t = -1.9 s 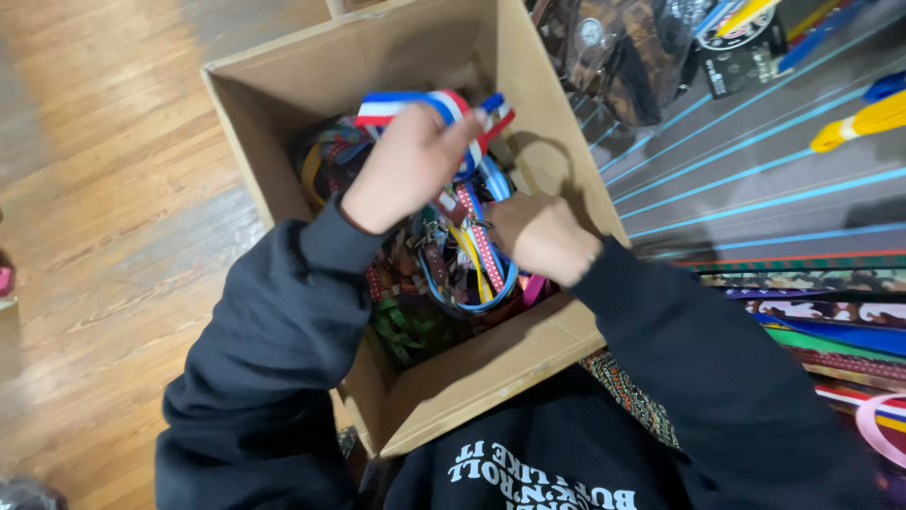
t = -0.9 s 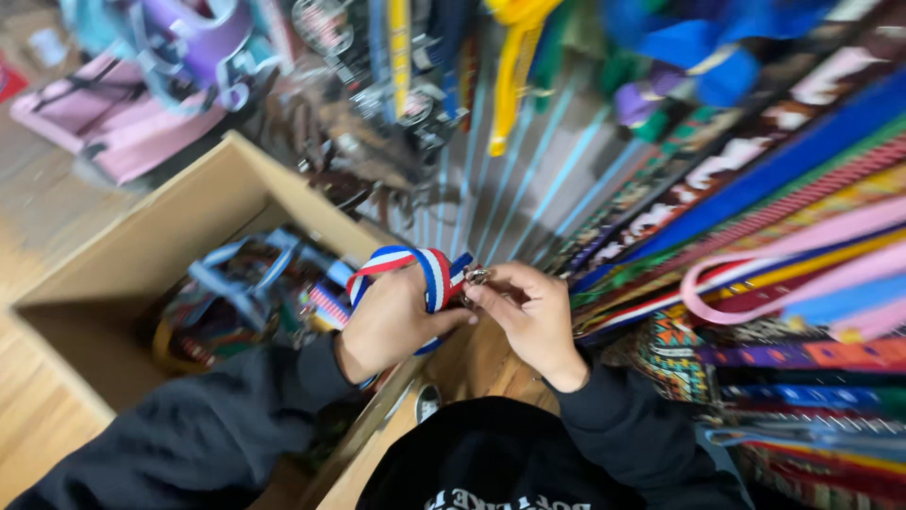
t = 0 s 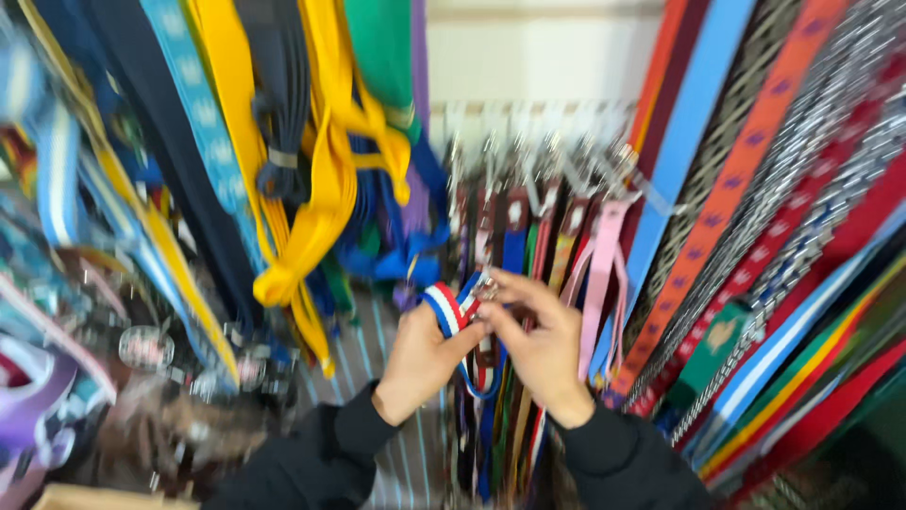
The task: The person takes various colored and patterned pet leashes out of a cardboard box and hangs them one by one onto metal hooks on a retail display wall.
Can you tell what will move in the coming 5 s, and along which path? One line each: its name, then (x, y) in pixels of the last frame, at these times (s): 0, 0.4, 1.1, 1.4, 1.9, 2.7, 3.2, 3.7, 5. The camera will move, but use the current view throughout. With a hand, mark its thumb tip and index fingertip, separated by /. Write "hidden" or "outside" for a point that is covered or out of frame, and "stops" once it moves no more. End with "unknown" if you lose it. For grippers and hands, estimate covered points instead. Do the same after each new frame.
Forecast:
red, white and blue striped leash: (453, 312) (469, 267) (465, 327) (485, 311) (497, 309) (348, 472) stops
left hand: (486, 329)/(470, 327) (502, 255)/(466, 275) (494, 259)/(453, 290) (489, 256)/(483, 251) (490, 255)/(502, 211) (373, 417)/(371, 398) outside outside outside
right hand: (480, 309)/(492, 275) (499, 239)/(518, 216) (496, 227)/(498, 206) (502, 237)/(495, 205) (518, 245)/(505, 197) (384, 408)/(367, 377) outside outside outside

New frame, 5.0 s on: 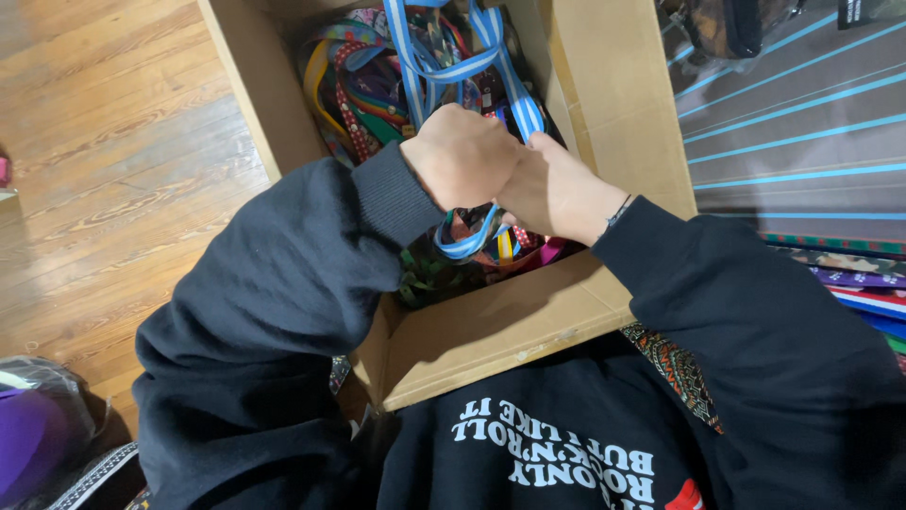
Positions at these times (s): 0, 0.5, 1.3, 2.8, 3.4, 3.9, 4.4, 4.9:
camouflage leash: (495, 227) (463, 228) (554, 68) (534, 35) (570, 67) (522, 41) (519, 28) (499, 23)
left hand: (485, 107)/(471, 101) (492, 149)/(481, 163) (506, 97)/(553, 42) (571, 40)/(573, 69) (537, 106)/(522, 103) outside/(566, 45) (561, 25)/(546, 49) (529, 41)/(541, 67)
right hand: (504, 203)/(519, 196) (509, 183)/(508, 194) (545, 91)/(575, 56) (576, 77)/(551, 77) (612, 33)/(590, 27) (492, 151)/(478, 131) (537, 91)/(529, 93) (545, 132)/(543, 95)

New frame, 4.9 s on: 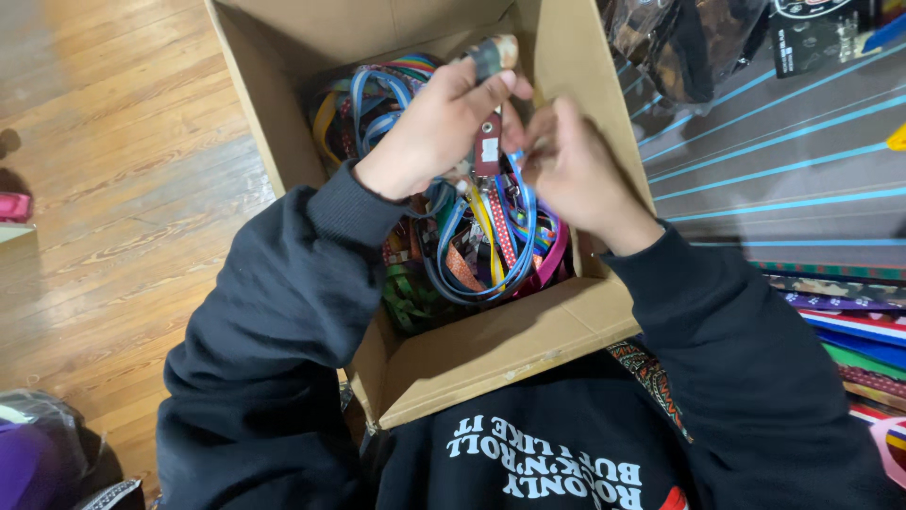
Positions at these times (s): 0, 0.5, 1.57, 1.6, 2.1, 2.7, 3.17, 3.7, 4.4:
camouflage leash: (490, 71) (488, 70) (743, 308) (762, 317) outside outside outside outside outside
left hand: (515, 85)/(527, 107) (507, 82)/(502, 103) (718, 325)/(713, 305) (735, 333)/(732, 313) outside outside outside outside unknown
right hand: (534, 163)/(530, 130) (541, 205)/(547, 198) (807, 330)/(863, 302) (827, 342)/(893, 317) outside unknown

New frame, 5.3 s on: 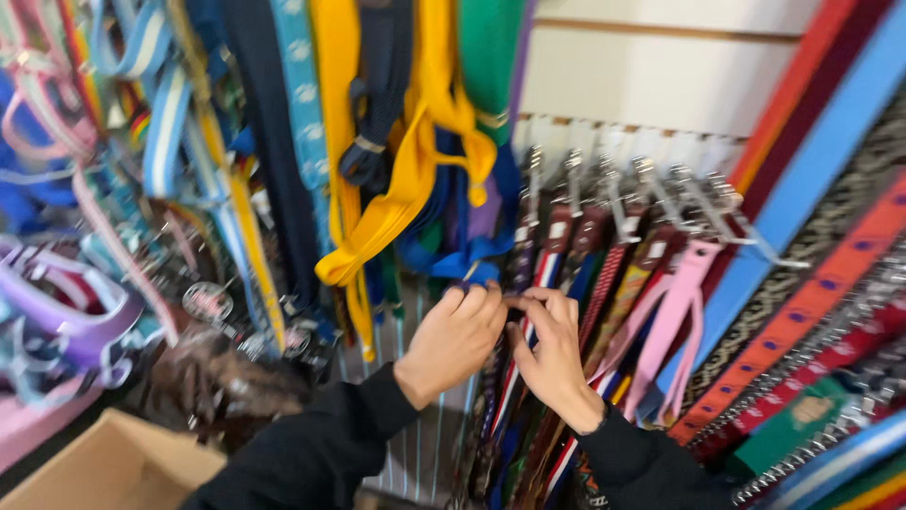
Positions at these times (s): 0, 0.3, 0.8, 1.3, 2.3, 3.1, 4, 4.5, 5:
light blue and white striped leash: (227, 502) (227, 502) (227, 502) (227, 502) outside outside outside outside outside
left hand: (487, 323)/(496, 302) (349, 412)/(349, 408) outside outside outside/(150, 500) outside outside outside outside
right hand: (513, 329)/(509, 306) (384, 412)/(380, 397) outside outside outside outside outside outside outside

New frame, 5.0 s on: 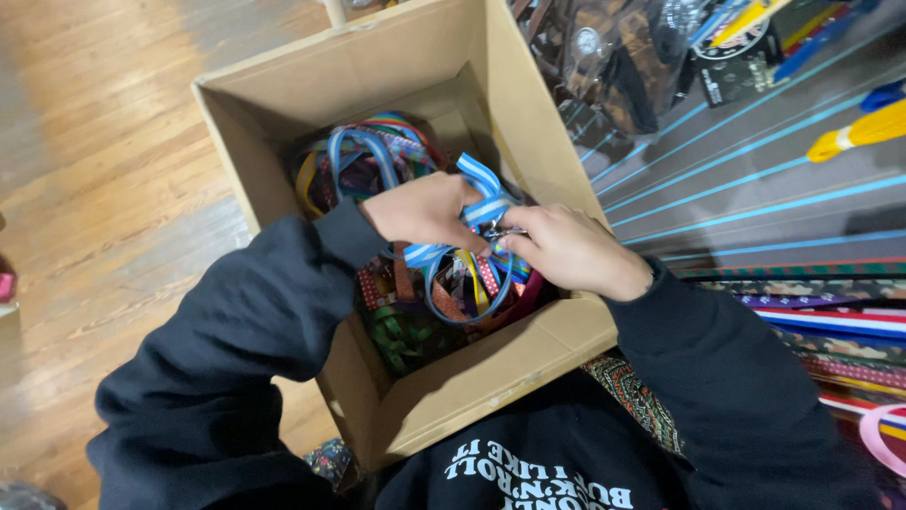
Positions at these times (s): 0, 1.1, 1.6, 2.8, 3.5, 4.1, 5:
light blue and white striped leash: (474, 213) (543, 259) (732, 268) outside outside outside outside
left hand: (484, 245)/(456, 229) (554, 302)/(543, 274) (892, 441)/(899, 395) unknown
right hand: (515, 239)/(513, 238) (627, 281)/(655, 266) outside unknown

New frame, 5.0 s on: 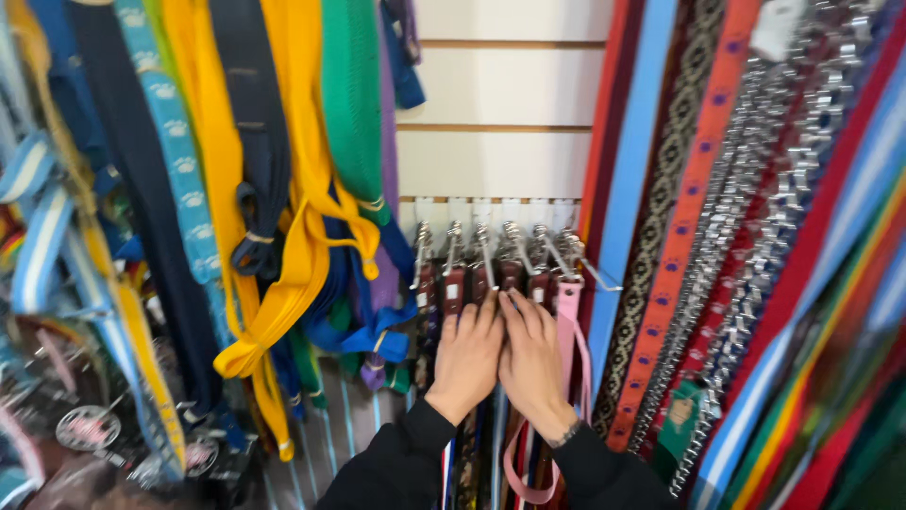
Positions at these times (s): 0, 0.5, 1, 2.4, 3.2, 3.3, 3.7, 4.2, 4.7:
light blue and white striped leash: (500, 439) (455, 504) stops
left hand: (492, 348)/(501, 309) (338, 506)/(341, 481) outside outside outside outside outside outside outside
right hand: (511, 349)/(502, 302) (344, 508)/(322, 445) outside outside outside outside outside outside outside

